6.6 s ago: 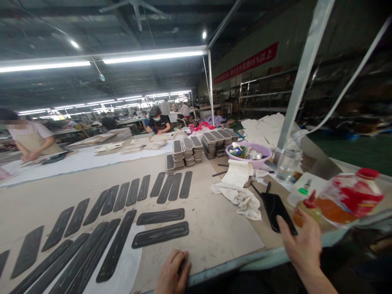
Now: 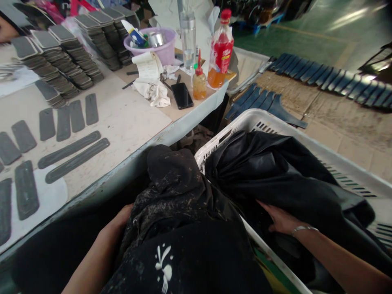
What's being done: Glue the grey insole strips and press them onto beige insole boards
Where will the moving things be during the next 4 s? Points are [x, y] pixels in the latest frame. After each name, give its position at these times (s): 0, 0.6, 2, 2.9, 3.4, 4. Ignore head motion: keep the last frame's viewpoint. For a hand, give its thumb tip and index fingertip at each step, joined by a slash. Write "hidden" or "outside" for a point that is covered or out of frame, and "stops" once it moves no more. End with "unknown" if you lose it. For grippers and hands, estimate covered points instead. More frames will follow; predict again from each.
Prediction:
stack of beige insole boards: hidden hidden [225, 177] [151, 124] [155, 109] [144, 105]
left hand: [142, 210]/[138, 215] [140, 213]/[140, 215] [220, 174]/[232, 178] [124, 107]/[135, 109] unknown
right hand: [271, 229]/[257, 202] [277, 232]/[265, 217] unknown

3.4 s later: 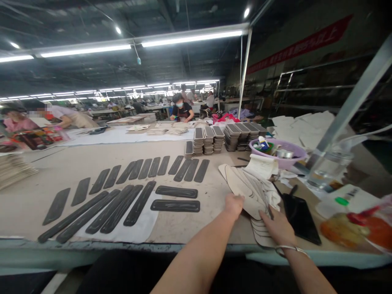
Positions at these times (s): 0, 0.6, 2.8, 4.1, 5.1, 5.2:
long grey insole strip: [122, 208] [122, 208] [122, 208] [187, 213] [197, 231] [197, 231]
stack of beige insole boards: [252, 200] [241, 199] stops
beige insole board: hidden [209, 247] [186, 232] stops
right hand: [260, 210]/[267, 206] [234, 219]/[240, 200] [202, 220]/[203, 208] [216, 211]/[218, 209] [217, 224]/[225, 228] [218, 224]/[225, 228]

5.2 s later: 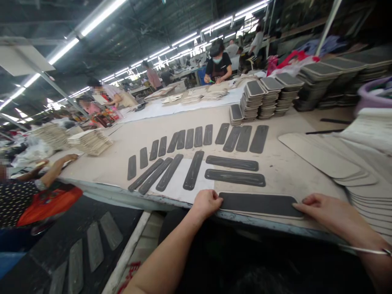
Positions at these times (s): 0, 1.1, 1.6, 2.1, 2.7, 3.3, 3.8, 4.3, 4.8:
long grey insole strip: [258, 204] [255, 203] [257, 203] [254, 203] [256, 203] [255, 203] [264, 203] [260, 201] [276, 211]
beige insole board: [260, 213] [260, 213] [260, 213] [260, 213] [260, 213] [260, 213] [260, 213] [262, 205] [280, 214]
left hand: [220, 199]/[217, 202] [219, 198]/[216, 203] [219, 198]/[216, 202] [219, 199]/[213, 200] [219, 199]/[215, 201] [218, 198]/[214, 198] [246, 229]/[237, 195] [235, 207]/[231, 188] [253, 217]/[249, 219]
right hand: [294, 203]/[306, 209] [294, 204]/[303, 207] [294, 204]/[302, 207] [294, 204]/[302, 207] [242, 219]/[238, 194] [281, 219]/[291, 198] [284, 204]/[288, 192] [295, 202]/[294, 194] [326, 187]/[318, 182]

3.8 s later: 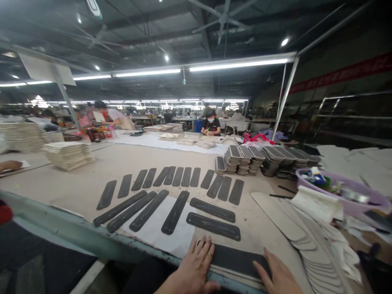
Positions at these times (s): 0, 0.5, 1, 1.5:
long grey insole strip: [239, 261] [236, 258] [250, 269] [253, 272]
beige insole board: [239, 262] [238, 261] [253, 271] [258, 273]
left hand: [222, 293]/[216, 248] [213, 262]/[211, 238] [229, 274]/[225, 279] [233, 277]/[228, 282]
right hand: [257, 264]/[259, 250] [263, 260]/[263, 252] [282, 246]/[278, 241] [286, 243]/[280, 237]

